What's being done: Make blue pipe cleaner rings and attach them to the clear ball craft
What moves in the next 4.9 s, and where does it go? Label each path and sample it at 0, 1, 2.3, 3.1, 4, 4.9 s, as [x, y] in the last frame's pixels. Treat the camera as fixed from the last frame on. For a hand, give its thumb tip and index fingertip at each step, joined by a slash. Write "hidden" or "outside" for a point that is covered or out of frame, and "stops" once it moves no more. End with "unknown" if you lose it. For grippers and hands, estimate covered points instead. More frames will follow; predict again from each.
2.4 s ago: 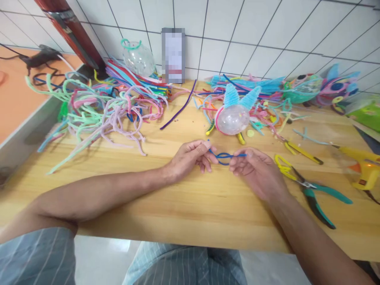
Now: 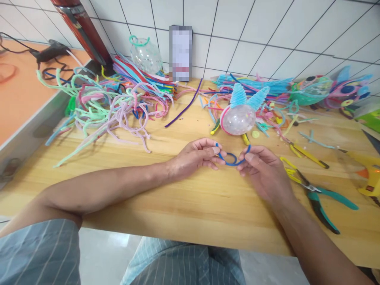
short blue pipe cleaner: [233, 165] [227, 175] [228, 180] [228, 176] [228, 165] [231, 165]
left hand: [224, 149]/[220, 149] [229, 158]/[224, 161] [231, 169]/[224, 167] [223, 160]/[221, 164] [219, 154]/[216, 156] [221, 156]/[217, 158]
right hand: [244, 155]/[245, 153] [234, 162]/[237, 158] [234, 166]/[226, 167] [232, 163]/[233, 169] [229, 166]/[227, 151] [231, 165]/[227, 151]

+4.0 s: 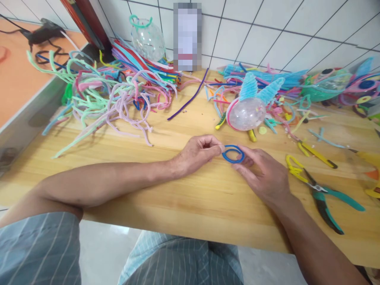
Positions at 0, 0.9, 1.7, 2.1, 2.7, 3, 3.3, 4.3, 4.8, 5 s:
short blue pipe cleaner: [234, 162] [237, 162] [237, 165] [241, 168] [242, 180] [243, 180] [242, 177] [240, 176] [234, 165] [234, 165]
left hand: [225, 150]/[221, 152] [227, 152]/[222, 155] [232, 155]/[223, 156] [235, 160]/[228, 162] [240, 167]/[230, 162] [241, 167]/[230, 162] [240, 166]/[232, 164] [239, 168]/[231, 166] [229, 153]/[221, 154] [230, 154]/[222, 155]
right hand: [235, 163]/[233, 147] [236, 162]/[233, 148] [232, 164]/[233, 147] [235, 164]/[232, 156] [241, 163]/[239, 164] [241, 164]/[238, 165] [240, 164]/[237, 166] [237, 165]/[234, 166] [253, 156]/[249, 149] [242, 159]/[239, 156]

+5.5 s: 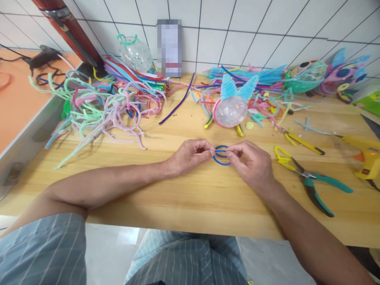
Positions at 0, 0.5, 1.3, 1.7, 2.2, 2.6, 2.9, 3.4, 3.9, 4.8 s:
short blue pipe cleaner: [222, 163] [221, 168] [223, 161] [224, 160] [225, 161] [224, 162] [225, 161] [226, 158] [224, 154] [226, 159]
left hand: [216, 154]/[213, 157] [216, 156]/[213, 158] [214, 151]/[212, 154] [214, 151]/[211, 154] [214, 152]/[212, 155] [214, 152]/[212, 155] [214, 154]/[212, 156] [214, 151]/[210, 154] [213, 147]/[209, 153] [213, 153]/[212, 155]
right hand: [228, 152]/[227, 154] [226, 155]/[226, 159] [230, 155]/[227, 147] [227, 161]/[220, 147] [224, 163]/[219, 149] [224, 163]/[218, 148] [222, 162]/[218, 147] [221, 159]/[220, 141] [225, 157]/[226, 135] [222, 160]/[220, 140]

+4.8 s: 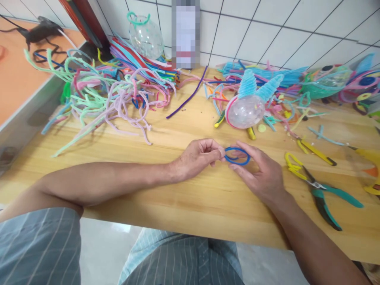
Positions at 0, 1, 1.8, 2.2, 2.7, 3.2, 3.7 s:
short blue pipe cleaner: [237, 163] [233, 171] [239, 197] [237, 195] [239, 187] [230, 174] [230, 168]
yellow hot glue gun: [371, 161] [371, 161] [371, 161] [371, 161] [359, 168] [342, 179] [277, 176]
left hand: [224, 155]/[222, 157] [233, 156]/[225, 156] [242, 181]/[227, 172] [238, 182]/[228, 178] [239, 180]/[229, 178] [233, 165]/[227, 162] [231, 158]/[226, 157]
right hand: [231, 163]/[233, 142] [240, 157]/[238, 161] [333, 198]/[333, 192] outside/[372, 194] unknown

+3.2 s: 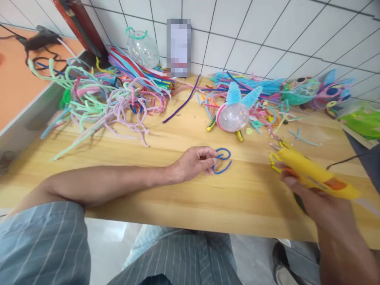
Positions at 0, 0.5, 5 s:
yellow hot glue gun: [312, 173] [262, 173] [260, 180]
right hand: [281, 173]/[285, 168] [248, 170]/[246, 165] [250, 177]/[255, 181]

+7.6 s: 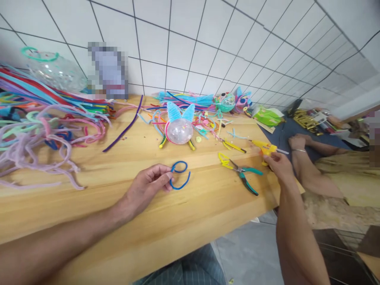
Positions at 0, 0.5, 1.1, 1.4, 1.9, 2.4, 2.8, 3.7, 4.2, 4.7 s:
right hand: [268, 156]/[273, 157] [191, 179]/[195, 176] [178, 169]/[177, 167] [176, 170]/[175, 170] [176, 170]/[176, 171] [177, 171]/[177, 172] stops

